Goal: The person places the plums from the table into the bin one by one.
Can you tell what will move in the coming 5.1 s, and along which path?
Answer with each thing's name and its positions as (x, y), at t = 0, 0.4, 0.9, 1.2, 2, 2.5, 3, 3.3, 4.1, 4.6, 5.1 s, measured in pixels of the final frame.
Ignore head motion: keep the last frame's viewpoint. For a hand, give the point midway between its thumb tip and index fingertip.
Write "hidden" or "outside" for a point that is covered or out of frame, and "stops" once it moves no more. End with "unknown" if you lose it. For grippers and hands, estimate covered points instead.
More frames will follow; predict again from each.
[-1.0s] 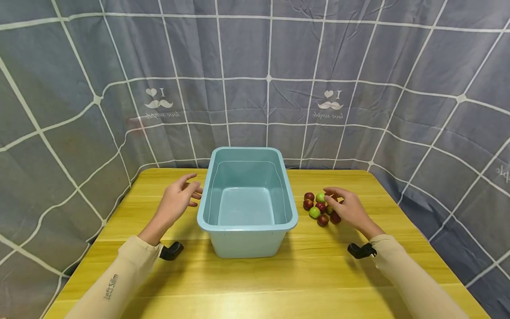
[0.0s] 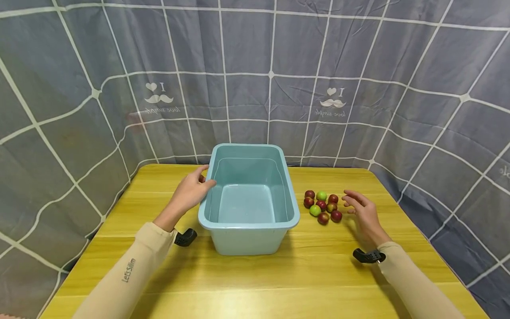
dark red plum: (336, 216) (336, 216) (336, 216) (336, 216) (336, 217) (336, 217) (336, 217) (336, 216) (337, 211) (334, 202) (325, 187)
right hand: (342, 195) (342, 202) (341, 209) (339, 211) (337, 213) (337, 216) (336, 216) (337, 215) (337, 211) (334, 202) (327, 187)

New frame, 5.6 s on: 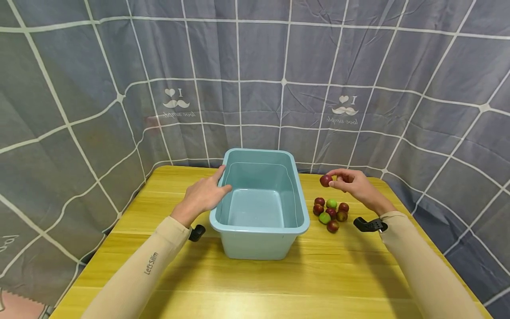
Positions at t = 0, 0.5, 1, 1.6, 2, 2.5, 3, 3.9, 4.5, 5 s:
dark red plum: (326, 181) (314, 170) (299, 164) (285, 162) (274, 162) (264, 169) (264, 176) (264, 190) stops
right hand: (327, 180) (314, 170) (299, 164) (283, 160) (273, 160) (261, 169) (261, 176) (271, 171) (292, 173) (317, 179)

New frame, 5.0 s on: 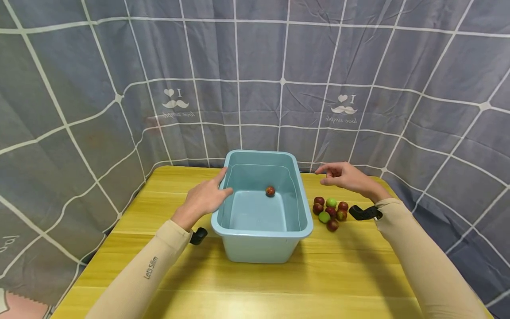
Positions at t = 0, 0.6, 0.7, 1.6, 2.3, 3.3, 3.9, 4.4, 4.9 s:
right hand: (316, 178) (331, 185) (333, 187) (341, 196) (343, 201) (341, 203) (340, 204) (342, 203) (342, 198)

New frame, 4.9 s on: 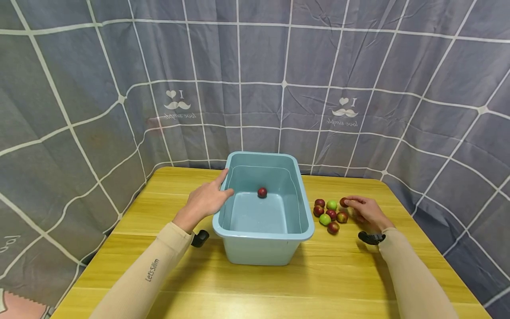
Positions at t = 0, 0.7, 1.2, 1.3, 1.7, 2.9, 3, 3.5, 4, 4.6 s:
red plum with a yellow patch: (344, 202) (340, 192) (335, 186) (334, 184) (330, 178) (301, 163) (298, 164) (286, 166) (278, 169) (275, 174)
right hand: (342, 200) (339, 191) (334, 184) (333, 182) (329, 176) (299, 161) (295, 161) (281, 166) (273, 170) (270, 175)

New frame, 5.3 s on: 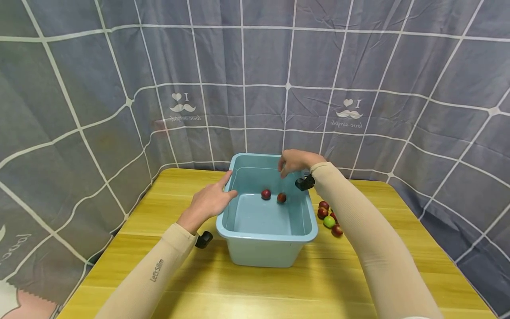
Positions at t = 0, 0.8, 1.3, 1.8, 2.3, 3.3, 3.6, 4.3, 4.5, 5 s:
right hand: (277, 174) (296, 176) (314, 174) (331, 185) (340, 194) (346, 211) (346, 213) (345, 216) stops

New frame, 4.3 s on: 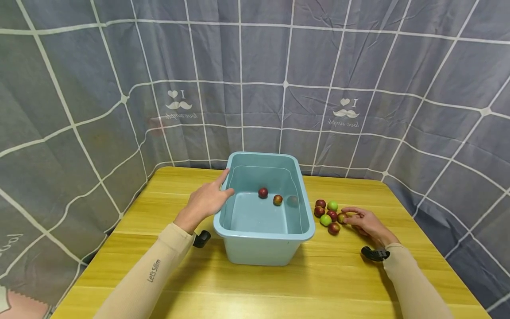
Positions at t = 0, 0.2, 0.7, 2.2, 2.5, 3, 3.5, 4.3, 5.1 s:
yellow-green and red plum: (343, 218) (342, 218) (343, 218) (344, 217) (346, 214) (348, 206) (343, 196) (322, 176) (300, 166)
right hand: (341, 216) (341, 216) (340, 217) (343, 217) (344, 214) (345, 206) (341, 196) (320, 175) (297, 166)

